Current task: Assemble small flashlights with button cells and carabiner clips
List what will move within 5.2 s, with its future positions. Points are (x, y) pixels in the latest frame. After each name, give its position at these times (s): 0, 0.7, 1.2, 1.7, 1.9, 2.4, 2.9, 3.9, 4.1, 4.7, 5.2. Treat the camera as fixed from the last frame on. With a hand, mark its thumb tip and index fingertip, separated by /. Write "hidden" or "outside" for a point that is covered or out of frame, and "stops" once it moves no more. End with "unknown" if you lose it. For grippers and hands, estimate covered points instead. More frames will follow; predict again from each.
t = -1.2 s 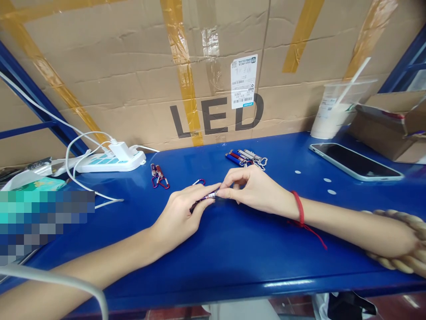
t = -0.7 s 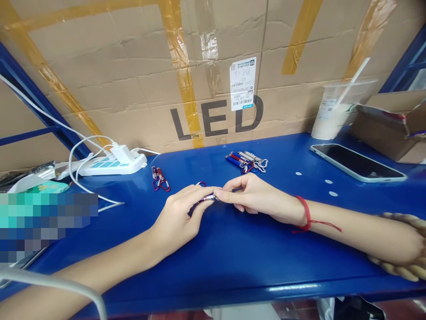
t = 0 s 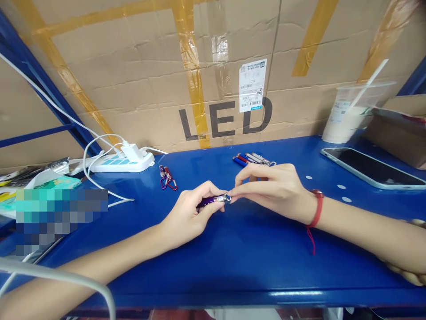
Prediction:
purple mini flashlight body: (212, 200) (212, 204) (210, 201) (208, 194) (195, 180) (189, 179) (202, 191) (199, 187) (194, 186) (196, 196) (194, 194)
purple carabiner clip with end cap: (207, 185) (207, 185) (207, 185) (207, 185) (207, 185) (207, 185) (217, 199) (220, 186) (220, 185) (216, 195) (216, 195)
left hand: (223, 200)/(225, 203) (222, 206)/(216, 207) (221, 201)/(219, 203) (220, 191)/(219, 187) (204, 176)/(204, 172) (202, 184)/(195, 186) (217, 194)/(208, 197) (217, 182)/(206, 194) (214, 182)/(201, 191) (211, 190)/(207, 200) (213, 190)/(202, 197)
right hand: (235, 189)/(231, 193) (226, 198)/(229, 203) (222, 197)/(225, 201) (222, 184)/(224, 187) (224, 173)/(226, 182) (223, 172)/(224, 185) (221, 204)/(221, 202) (219, 193)/(222, 188) (220, 190)/(223, 187) (219, 198)/(207, 200) (217, 206)/(208, 202)

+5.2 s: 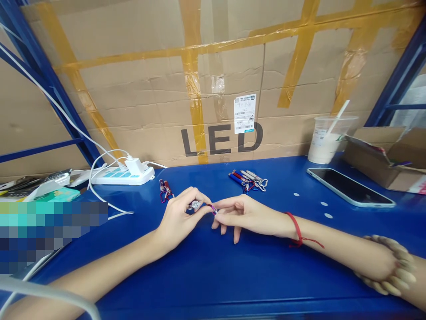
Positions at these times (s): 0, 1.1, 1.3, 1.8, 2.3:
purple mini flashlight body: (194, 207) (199, 228) (204, 214) (213, 212) (211, 209)
purple carabiner clip with end cap: (213, 209) (216, 218) (217, 213) (218, 198) (215, 200)
left hand: (211, 204)/(201, 210) (211, 217)/(208, 228) (218, 218)/(208, 218) (222, 225)/(216, 221) (220, 222)/(216, 215)
right hand: (214, 218)/(206, 215) (217, 224)/(234, 238) (215, 217)/(223, 227) (223, 197)/(213, 199) (220, 201)/(214, 209)

